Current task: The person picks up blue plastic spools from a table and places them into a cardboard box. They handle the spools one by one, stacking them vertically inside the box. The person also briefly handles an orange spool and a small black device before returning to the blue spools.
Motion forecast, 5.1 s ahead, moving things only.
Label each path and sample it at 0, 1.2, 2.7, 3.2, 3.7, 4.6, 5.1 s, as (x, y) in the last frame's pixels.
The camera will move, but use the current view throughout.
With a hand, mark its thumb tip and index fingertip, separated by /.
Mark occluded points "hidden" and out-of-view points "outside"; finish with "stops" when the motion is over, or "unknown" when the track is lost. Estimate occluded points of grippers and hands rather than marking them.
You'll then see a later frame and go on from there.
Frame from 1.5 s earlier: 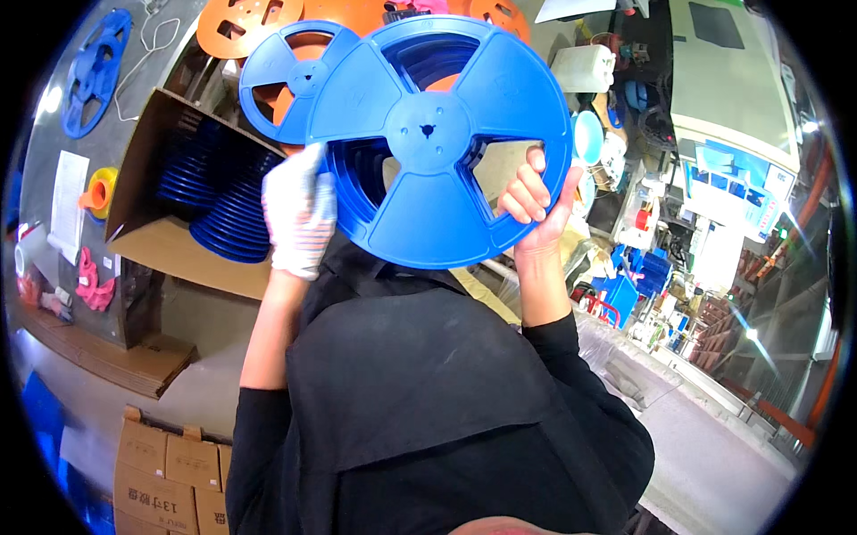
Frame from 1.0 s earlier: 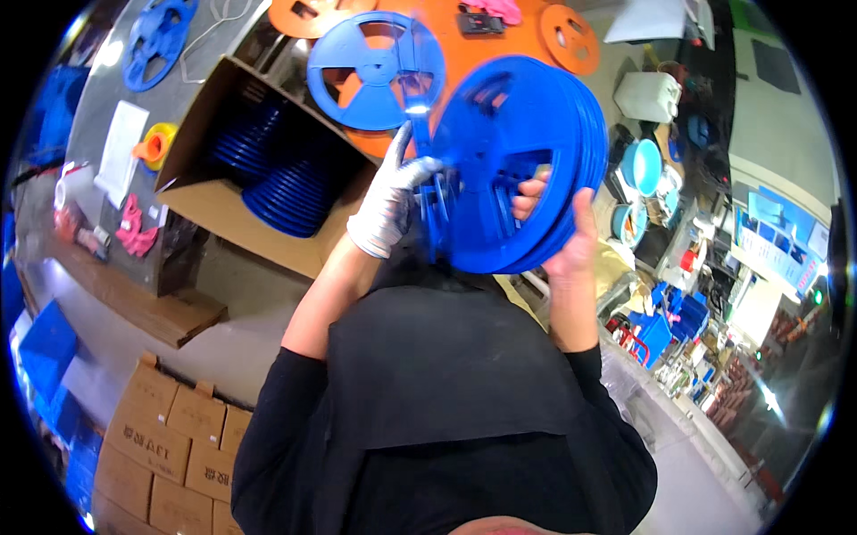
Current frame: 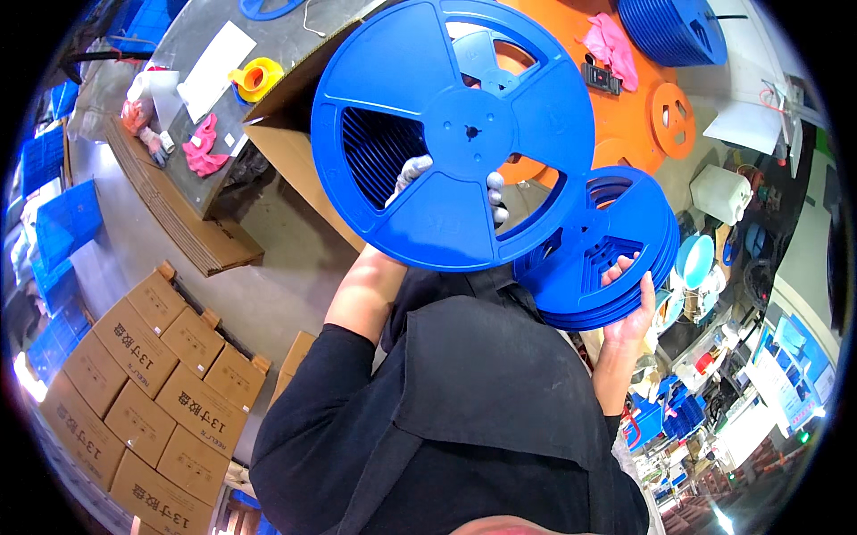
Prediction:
blue plastic spool: (463, 134) (491, 82) (508, 89) stops
blue plastic spool: hidden hidden (498, 168) (507, 162) (476, 112) (333, 153) (354, 182)
blue plastic spool (small stack): (597, 247) (598, 249) (625, 238) (614, 253) (594, 252) (578, 226) (578, 191)
left hand: (427, 154)/(492, 153) (498, 94)/(478, 60) (481, 183)/(529, 188) (481, 162)/(547, 185) (443, 110)/(515, 112) (328, 152)/(346, 153) (353, 210)/(360, 215)
right hand: (649, 272)/(637, 251) (643, 302)/(630, 275) (653, 278)/(639, 248) (645, 284)/(632, 258) (649, 276)/(630, 266) (650, 266)/(634, 255) (671, 257)/(651, 234)

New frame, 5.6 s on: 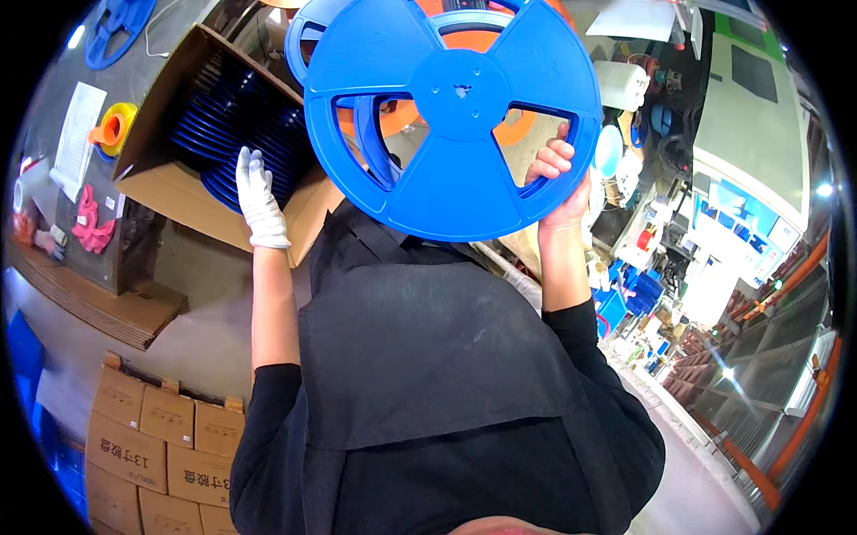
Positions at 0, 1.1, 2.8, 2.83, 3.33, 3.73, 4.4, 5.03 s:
blue plastic spool: hidden (389, 137) (206, 194) (206, 193) (219, 189) (236, 199) hidden hidden
blue plastic spool (small stack): (458, 110) (530, 168) (469, 146) (467, 148) (481, 148) (452, 118) (441, 101) (383, 136)
left hand: (252, 164)/(244, 150) (363, 170)/(421, 149) (207, 199)/(224, 189) (205, 197)/(223, 185) (226, 215)/(242, 198) (259, 214)/(261, 207) (265, 136)/(250, 115) (365, 179)/(429, 160)
right hand: (583, 146)/(564, 123) (567, 195)/(553, 170) (560, 180)/(526, 161) (559, 181)/(525, 163) (585, 186)/(548, 163) (560, 162)/(543, 136) (562, 140)/(536, 119) (576, 176)/(558, 141)

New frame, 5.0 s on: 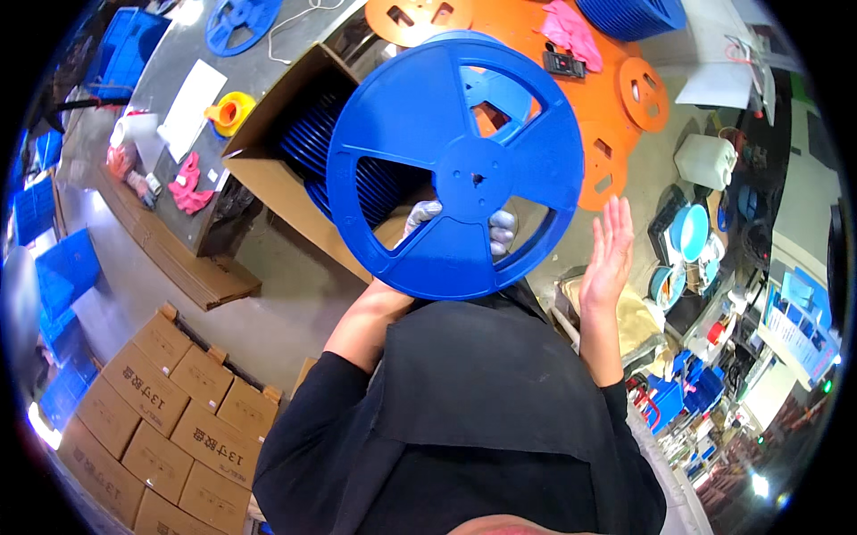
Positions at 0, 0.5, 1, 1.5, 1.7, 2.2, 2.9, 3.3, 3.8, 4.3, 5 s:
blue plastic spool (small stack): (466, 174) (472, 176) (459, 156) (371, 174) (325, 232) (310, 192) (350, 214) hidden hidden hidden hidden
stack of blue plastic spools: outside outside outside outside outside outside outside outside outside outside (399, 135)
left hand: (441, 203)/(501, 200) (442, 197)/(504, 194) (427, 169)/(492, 172) (370, 198)/(403, 171) (319, 235)/(342, 220) (299, 192)/(320, 186) (376, 265)/(387, 269) (370, 273)/(378, 273) (411, 327)/(406, 325) (394, 308)/(395, 305) (331, 239)/(333, 231)
right hand: (634, 232)/(625, 199) (616, 235)/(594, 218) (611, 234)/(586, 216) (588, 223)/(563, 212) (570, 222)/(543, 216) (561, 229)/(538, 228) (533, 206)/(514, 208) (521, 124)/(511, 127) outside (437, 43)/(440, 30) (596, 119)/(558, 135)

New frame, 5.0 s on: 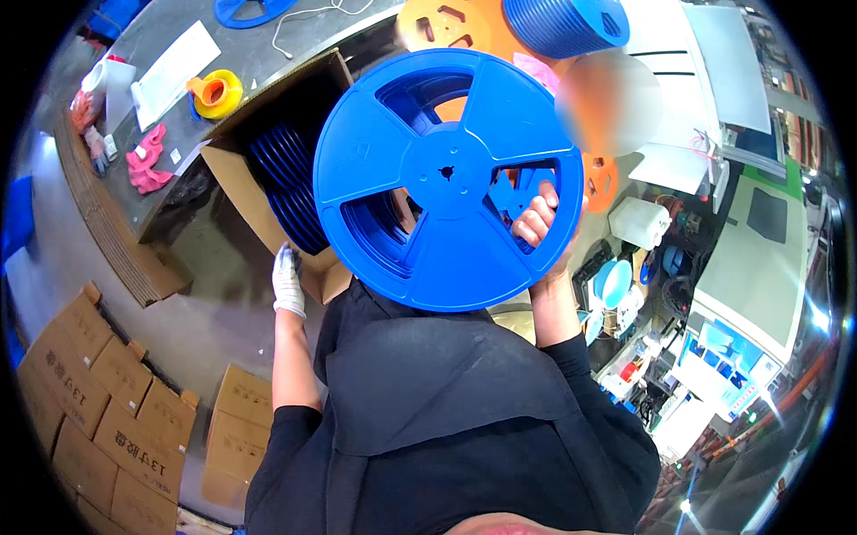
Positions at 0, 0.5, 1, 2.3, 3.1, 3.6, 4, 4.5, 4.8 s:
stack of blue plastic spools: (447, 177) (451, 223) (540, 277) (636, 260) (566, 269) (553, 265) (545, 267) (537, 262) (517, 259)
blue plastic spool: hidden hidden hidden hidden (443, 194) (425, 142) (426, 172) (416, 189) (331, 215)
left hand: (285, 249)/(287, 241) (426, 231)/(427, 213) (463, 239)/(461, 238) (535, 247)/(512, 199) (419, 208)/(481, 200) (400, 143)/(467, 138) (413, 195)/(466, 183) (381, 207)/(425, 198) (328, 234)/(353, 225)
right hand: (591, 197)/(558, 204) (597, 244)/(550, 246) (599, 306)/(550, 298) (617, 309)/(578, 280) (609, 289)/(582, 281) (602, 290)/(574, 282) (602, 291)/(575, 284) (597, 285)/(569, 279) (592, 286)/(564, 281)

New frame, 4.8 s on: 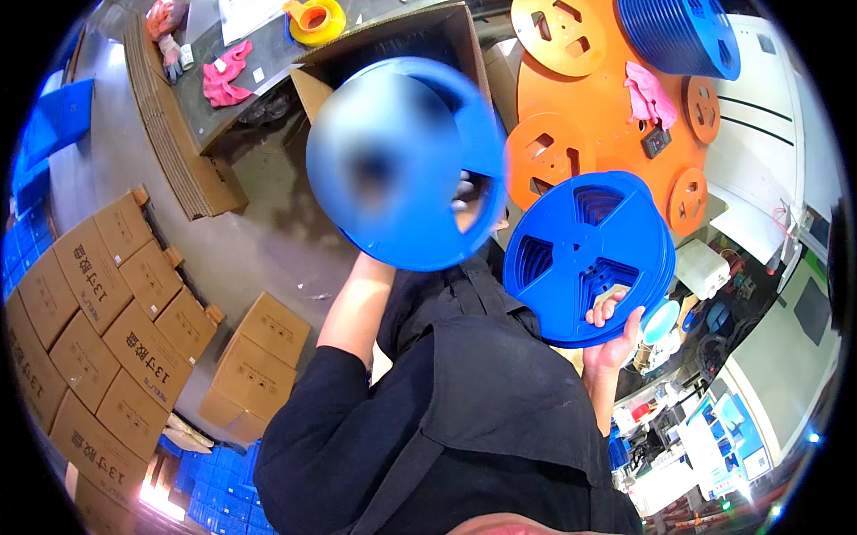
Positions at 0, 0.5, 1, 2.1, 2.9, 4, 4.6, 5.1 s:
stack of blue plastic spools: (587, 257) (579, 252) (586, 256) (603, 219) (615, 246) (596, 273) (569, 237) (561, 234)
blue plastic spool: (408, 163) (339, 132) (357, 146) hidden hidden hidden hidden hidden
blue plastic spool: hidden hidden hidden hidden (518, 179) (531, 140) (346, 161) (335, 128)
left hand: (401, 180)/(429, 179) (339, 135)/(353, 136) (344, 173)/(353, 178) (421, 141)/(429, 132) (532, 224)/(539, 198) (502, 143)/(557, 156) (346, 161)/(361, 166) (329, 122)/(348, 126)
right hand: (646, 309)/(620, 295) (640, 302)/(610, 289) (645, 315)/(615, 297) (675, 306)/(659, 296) (635, 294)/(609, 271) (626, 303)/(619, 283) (605, 286)/(594, 273) (598, 278)/(587, 271)

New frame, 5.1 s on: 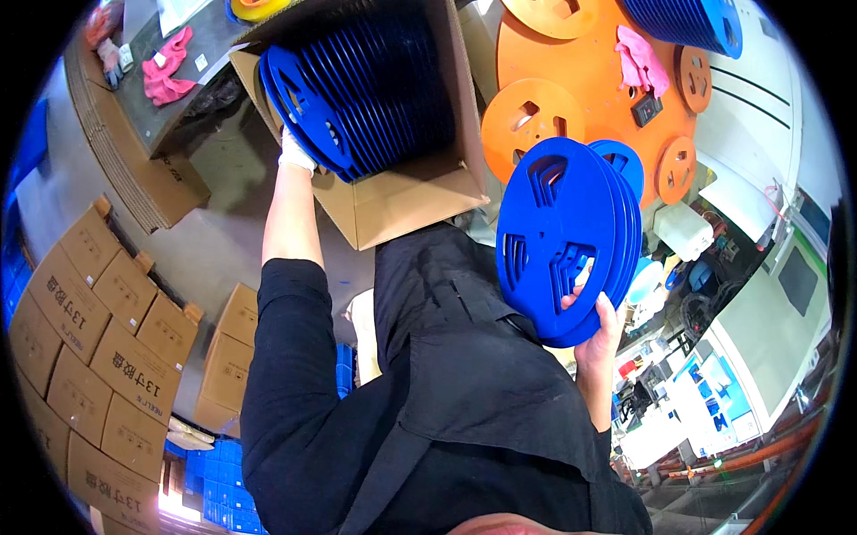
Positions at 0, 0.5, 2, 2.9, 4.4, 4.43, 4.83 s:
stack of blue plastic spools: (565, 241) (595, 234) (609, 260) (640, 251) (637, 193) (622, 168) (548, 126)
blue plastic spool: hidden hidden hidden hidden (449, 130) (434, 132) (337, 226)
left hand: (299, 106)/(321, 108) (374, 203)/(376, 202) (580, 230)/(577, 230) (591, 259)/(584, 189) (410, 149)/(485, 134) (396, 155)/(472, 139) (332, 246)/(368, 216)
right hand: (603, 292)/(591, 281) (656, 303)/(649, 269) (650, 340)/(641, 304) (662, 336)/(639, 288) (593, 251)/(606, 222) (578, 233)/(593, 205) (500, 170)/(513, 153)

